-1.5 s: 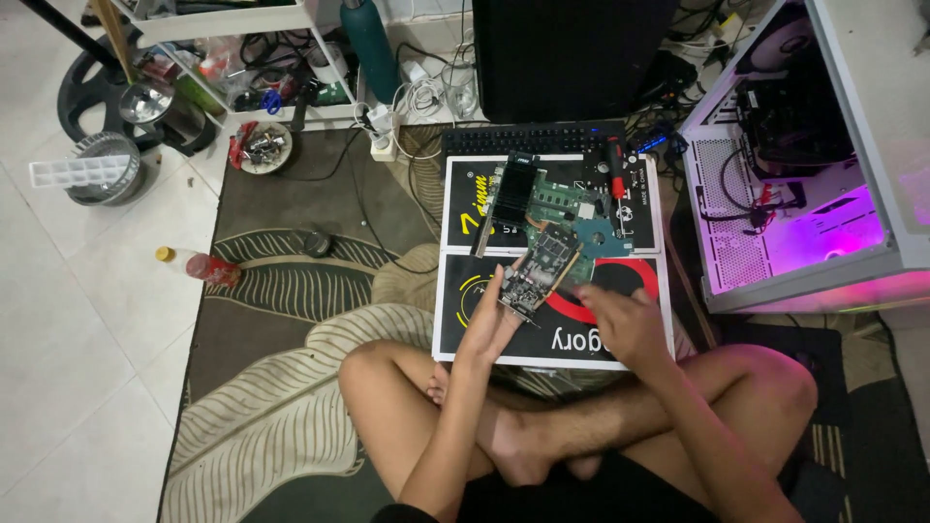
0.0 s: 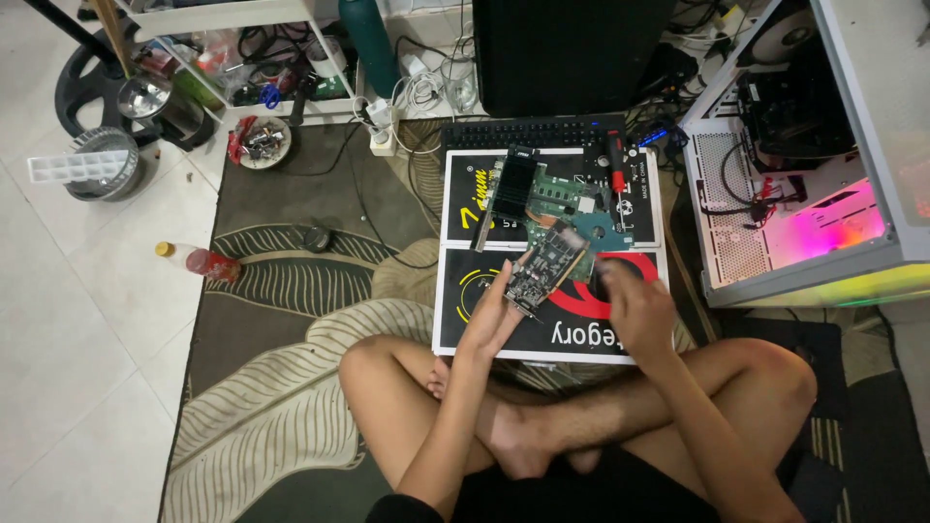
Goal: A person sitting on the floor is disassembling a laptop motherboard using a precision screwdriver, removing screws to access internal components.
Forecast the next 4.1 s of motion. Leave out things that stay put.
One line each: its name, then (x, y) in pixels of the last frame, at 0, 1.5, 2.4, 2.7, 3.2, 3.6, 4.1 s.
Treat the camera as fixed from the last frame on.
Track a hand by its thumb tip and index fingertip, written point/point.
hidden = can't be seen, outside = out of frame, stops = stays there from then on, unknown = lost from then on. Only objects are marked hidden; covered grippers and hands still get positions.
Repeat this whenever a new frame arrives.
small black graphics card with metal bracket: (545, 267) (549, 262) (525, 284) (532, 283) (542, 283) (544, 294) (545, 289)
toothbrush with red and white bristles: (603, 279) (619, 250) (616, 255) (611, 256) (601, 283) (580, 281) (593, 256)
left hand: (507, 261)/(533, 249) (539, 297)/(520, 256) (507, 267)/(510, 251) (541, 285)/(528, 252) (559, 283)/(545, 263) stops
right hand: (602, 291)/(593, 280) (629, 273)/(618, 263) (622, 274)/(615, 264) (623, 274)/(614, 265) (611, 286)/(609, 276) (603, 278)/(606, 276) (616, 257)/(620, 259)

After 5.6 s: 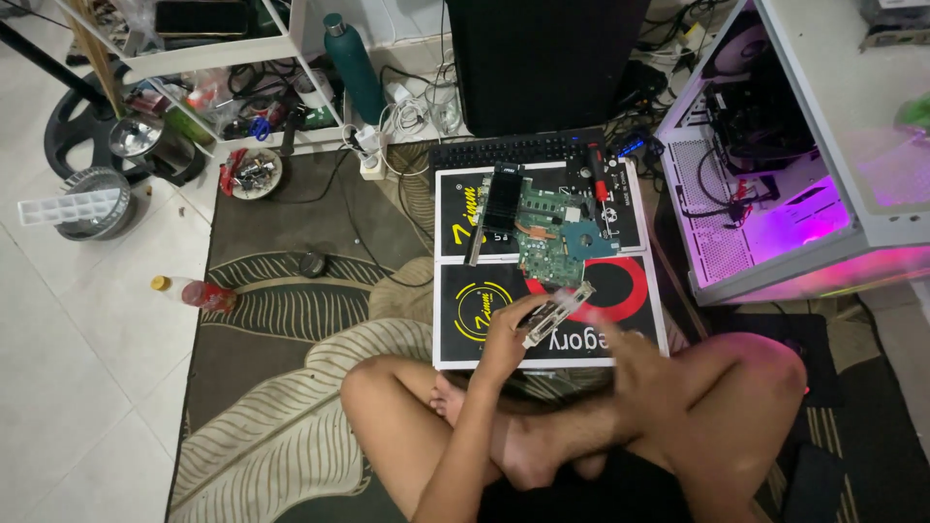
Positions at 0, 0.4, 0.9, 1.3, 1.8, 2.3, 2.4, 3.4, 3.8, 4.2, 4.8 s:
toothbrush with red and white bristles: (604, 328) (589, 355) (586, 345) (589, 323) (565, 342) (564, 349) (585, 321) (584, 320) (558, 353) (582, 314) (590, 303)
left hand: (534, 333)/(550, 299) (542, 328)/(552, 299) (549, 321)/(554, 305) (541, 321)/(553, 302) (550, 322)/(552, 305) (540, 325)/(554, 306) (540, 319)/(553, 304) (546, 319)/(552, 305) (545, 326)/(550, 303) (544, 319)/(548, 302) (546, 318)/(548, 302)
right hand: (610, 371)/(585, 320) (608, 377)/(577, 335) (606, 364)/(574, 345) (612, 349)/(580, 324) (597, 367)/(573, 341) (605, 372)/(571, 344) (612, 352)/(588, 329) (610, 356)/(578, 326) (595, 377)/(561, 340) (609, 354)/(580, 321) (616, 351)/(588, 318)

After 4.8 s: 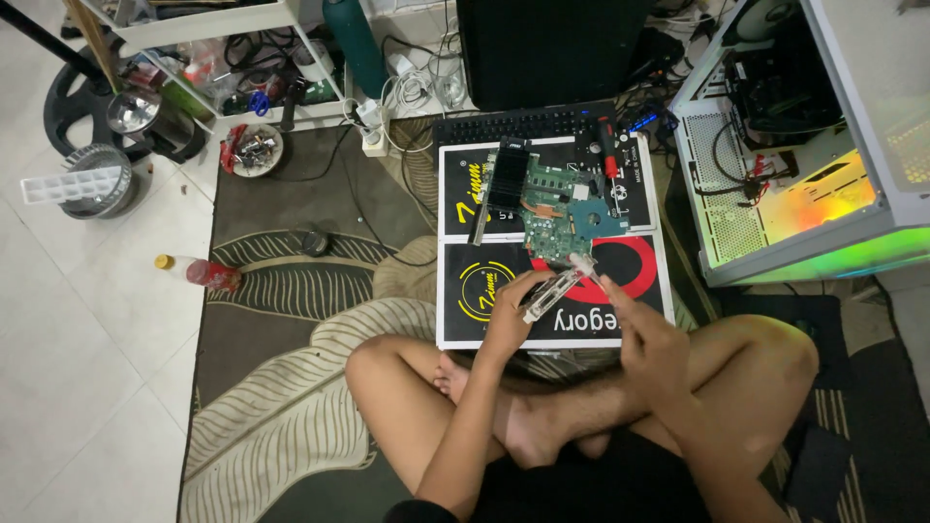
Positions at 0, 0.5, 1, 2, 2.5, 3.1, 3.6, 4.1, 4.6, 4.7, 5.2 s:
small black graphics card with metal bracket: (555, 291) (540, 269) (552, 276) (564, 277) stops
toothbrush with red and white bristles: (600, 282) (612, 272) (627, 249) (638, 238) stops
left hand: (553, 297)/(556, 280) (547, 281)/(550, 264) (566, 305)/(539, 269) (533, 277)/(505, 306) (534, 278)/(511, 305) (533, 281)/(520, 268) (532, 286)/(516, 268) (519, 282)/(521, 274) (524, 298)/(523, 278) (521, 298)/(525, 279) (524, 297)/(527, 294)
right hand: (625, 331)/(597, 298) (610, 287)/(607, 287) (629, 270)/(616, 276) (604, 260)/(620, 265) stops

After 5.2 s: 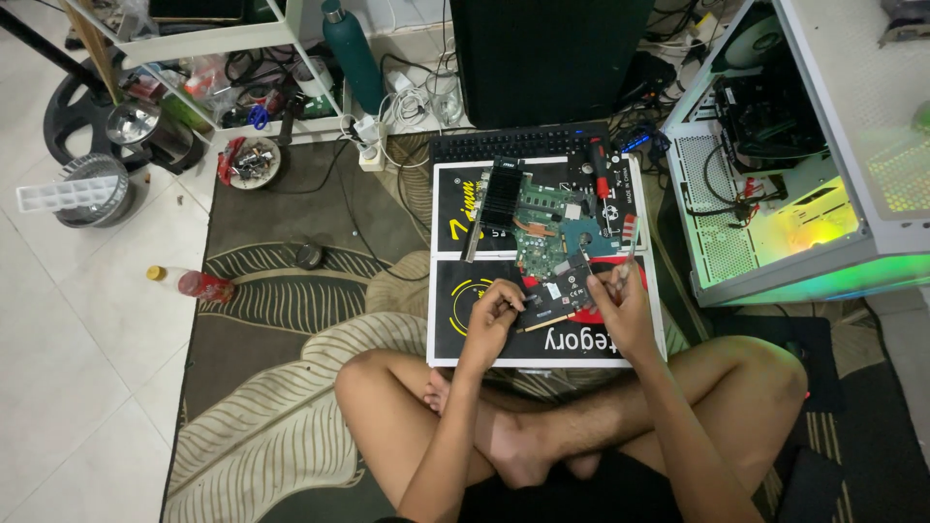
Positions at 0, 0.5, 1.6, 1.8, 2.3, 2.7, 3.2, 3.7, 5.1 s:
small black graphics card with metal bracket: (554, 295) (553, 297) (564, 299) (568, 305) (548, 300) (530, 297) (523, 287) (531, 301) (528, 295)
toothbrush with red and white bristles: (631, 254) (632, 256) (649, 255) (648, 258) (658, 264) (576, 283) (553, 314) (563, 298) (557, 297)
left hand: (518, 312)/(521, 309) (504, 314)/(497, 332) (545, 280)/(534, 266) (568, 301)/(564, 292) (557, 307)/(566, 282) (517, 259)/(545, 276) (485, 245)/(525, 235) (495, 240)/(531, 247) (480, 226)/(536, 248)
right hand: (592, 278)/(609, 285) (593, 279)/(611, 283) (611, 281)/(628, 283) (611, 284)/(628, 286) (660, 274)/(633, 283) (590, 292)/(586, 276) (593, 311)/(570, 300) (596, 304)/(583, 300) (591, 302)/(578, 299)

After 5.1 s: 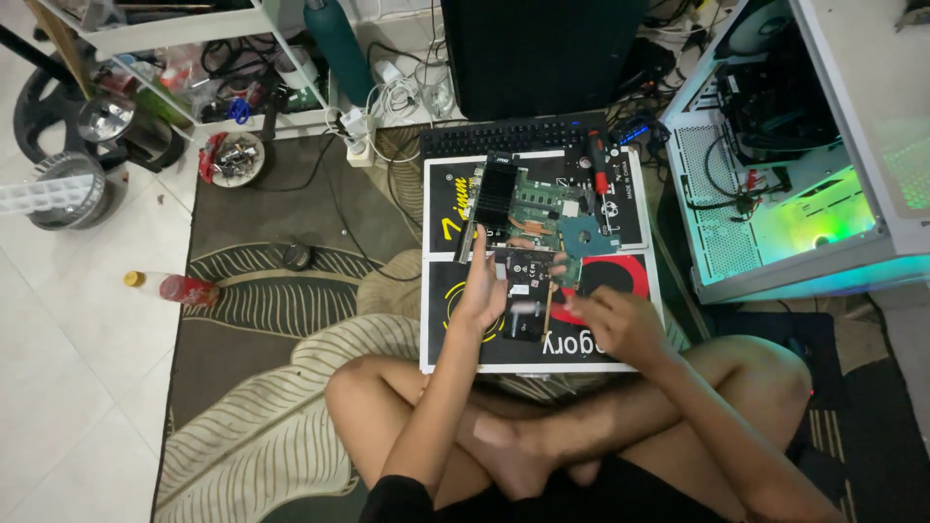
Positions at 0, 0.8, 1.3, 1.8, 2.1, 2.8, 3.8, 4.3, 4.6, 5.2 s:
small black graphics card with metal bracket: (526, 293) (528, 299) (535, 303) (534, 302) (531, 301) (523, 289) (514, 323) (509, 334) stops
toothbrush with red and white bristles: (555, 295) (580, 280) (569, 289) (559, 310) (561, 315) (584, 295) (569, 326) (577, 334) (573, 338) (580, 348)
left hand: (475, 223)/(534, 245) (486, 226)/(537, 249) (487, 233)/(535, 254) (478, 237)/(539, 253) (468, 240)/(532, 253) (522, 269)/(513, 235) (498, 287)/(499, 281) (498, 298)/(496, 293) (496, 303)/(495, 300) (492, 302)/(489, 299)
right hand: (591, 300)/(577, 297) (594, 300)/(582, 299) (586, 306)/(584, 304) (587, 309)/(584, 310) (588, 314)/(586, 318) (598, 304)/(598, 299) (572, 318)/(576, 323) (572, 333)/(589, 337) (571, 338)/(594, 341) (573, 354)/(585, 360)

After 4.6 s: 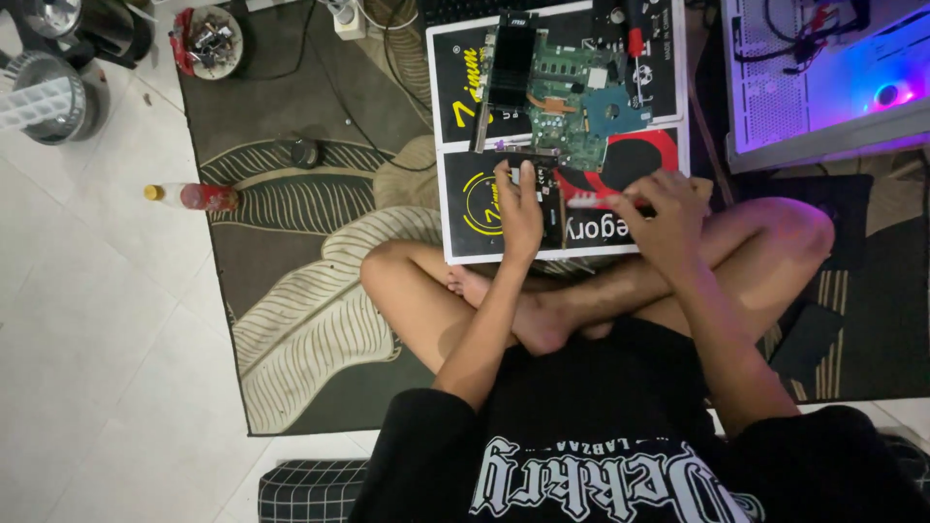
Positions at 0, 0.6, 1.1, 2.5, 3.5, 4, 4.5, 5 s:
small black graphics card with metal bracket: (539, 202) (537, 204) (542, 204) (556, 191) (573, 214) (603, 443) hidden hidden
toothbrush with red and white bristles: (607, 202) (615, 212) (619, 186) (598, 239) (638, 157) (634, 151) stops
left hand: (524, 170)/(522, 166) (520, 169)/(516, 165) (526, 171)/(525, 168) (544, 152)/(532, 145) (555, 196)/(567, 190) (533, 437)/(638, 424) (565, 420)/(651, 420) (588, 452)/(657, 468)
right hand: (606, 202)/(630, 203) (608, 218)/(620, 224) (618, 191)/(620, 205) (608, 214)/(584, 195) (625, 178)/(628, 167) (635, 161)/(644, 155) (627, 161)/(637, 157) (626, 161)/(636, 158)

